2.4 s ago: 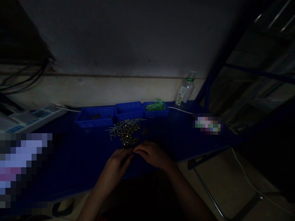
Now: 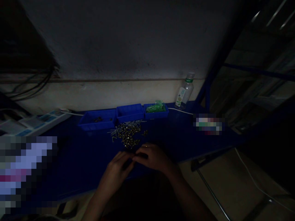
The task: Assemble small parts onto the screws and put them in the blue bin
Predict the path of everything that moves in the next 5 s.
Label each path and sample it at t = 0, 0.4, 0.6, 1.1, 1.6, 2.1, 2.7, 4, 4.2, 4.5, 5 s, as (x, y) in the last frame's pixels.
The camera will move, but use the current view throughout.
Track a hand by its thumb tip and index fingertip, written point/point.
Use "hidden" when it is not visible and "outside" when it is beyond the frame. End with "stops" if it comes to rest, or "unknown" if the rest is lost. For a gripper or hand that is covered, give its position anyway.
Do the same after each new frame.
left hand: (134, 162)/(136, 160) (135, 162)/(136, 159) (134, 160)/(136, 157) (134, 162)/(135, 158) (133, 161)/(134, 158) (133, 161)/(135, 158) (134, 160)/(136, 158) (104, 118)/(98, 116) (122, 142)/(122, 138) (131, 155)/(131, 152) (133, 153)/(134, 147)
right hand: (134, 159)/(136, 157) (138, 157)/(138, 159) (139, 156)/(138, 157) (137, 157)/(136, 159) (135, 160)/(136, 160) (136, 158)/(136, 160) (138, 156)/(137, 157) (140, 147)/(139, 148) (140, 147)/(139, 148) (140, 148)/(139, 149) (139, 149)/(138, 150)

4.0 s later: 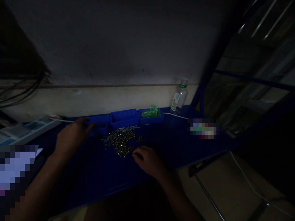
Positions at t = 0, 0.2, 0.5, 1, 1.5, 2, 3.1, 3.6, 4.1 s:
left hand: (97, 126)/(91, 123) (115, 151)/(115, 147) (125, 165)/(125, 161) (126, 163)/(128, 156) (126, 163)/(128, 154) (126, 163)/(128, 155) (125, 168)/(131, 164) (125, 170)/(130, 170) (128, 168)/(130, 164)
right hand: (135, 155)/(133, 157) (135, 155)/(133, 157) (134, 156)/(133, 158) (133, 158)/(132, 159) (134, 158)/(132, 159) (135, 158)/(133, 159) (133, 163)/(130, 160) (132, 165)/(127, 165) (132, 162)/(129, 163)

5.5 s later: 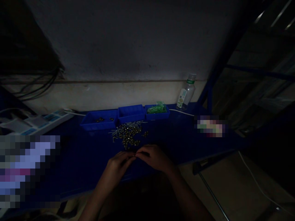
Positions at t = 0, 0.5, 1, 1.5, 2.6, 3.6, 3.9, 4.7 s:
small metal screw with fitted parts: (135, 155) (134, 155) (135, 156) (135, 154) (135, 156) (102, 123) hidden hidden
left hand: (134, 159)/(136, 157) (132, 158)/(133, 157) (132, 160)/(135, 158) (132, 158)/(135, 156) (133, 159)/(136, 159) (106, 125)/(104, 125) (116, 139)/(116, 138) (128, 151)/(129, 149)
right hand: (137, 155)/(135, 156) (136, 158)/(135, 156) (135, 160)/(135, 158) (135, 160)/(134, 158) (137, 159)/(136, 158) (138, 152)/(138, 149) stops

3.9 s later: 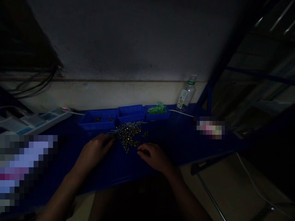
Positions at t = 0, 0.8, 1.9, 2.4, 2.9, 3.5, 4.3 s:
small metal screw with fitted parts: hidden (128, 150) (133, 155) stops
left hand: (116, 140)/(116, 138) (128, 152)/(129, 150) (134, 159)/(136, 156) (134, 160)/(135, 157) (136, 161)/(135, 160) (132, 159)/(134, 157) (133, 159)/(134, 157)
right hand: (139, 153)/(138, 151) (138, 156)/(138, 151) (138, 154)/(137, 156) (138, 157)/(136, 158) (136, 159)/(136, 159) (137, 157)/(135, 155) (137, 157)/(135, 156)

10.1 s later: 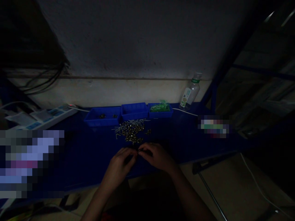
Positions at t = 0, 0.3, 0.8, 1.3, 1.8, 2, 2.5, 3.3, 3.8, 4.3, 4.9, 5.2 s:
small metal screw with fitted parts: (138, 152) (138, 153) (138, 153) (137, 152) (117, 136) (103, 118) hidden hidden hidden hidden hidden hidden
left hand: (136, 156)/(138, 157) (138, 158)/(141, 158) (137, 157)/(141, 157) (135, 155)/(138, 155) (118, 137)/(119, 136) (105, 118)/(103, 118) (137, 152)/(138, 147) (135, 150)/(138, 149) (132, 149)/(133, 147) (133, 148)/(135, 145) (134, 148)/(134, 144) (134, 148)/(136, 148)
right hand: (140, 154)/(138, 151) (139, 155)/(138, 153) (139, 155)/(138, 152) (139, 155)/(138, 153) (141, 150)/(140, 147) (141, 150)/(140, 149) (143, 147)/(141, 148) (204, 132)/(218, 128) (156, 140)/(156, 135) (139, 147)/(136, 143) (136, 147)/(135, 147) (135, 147)/(134, 144)

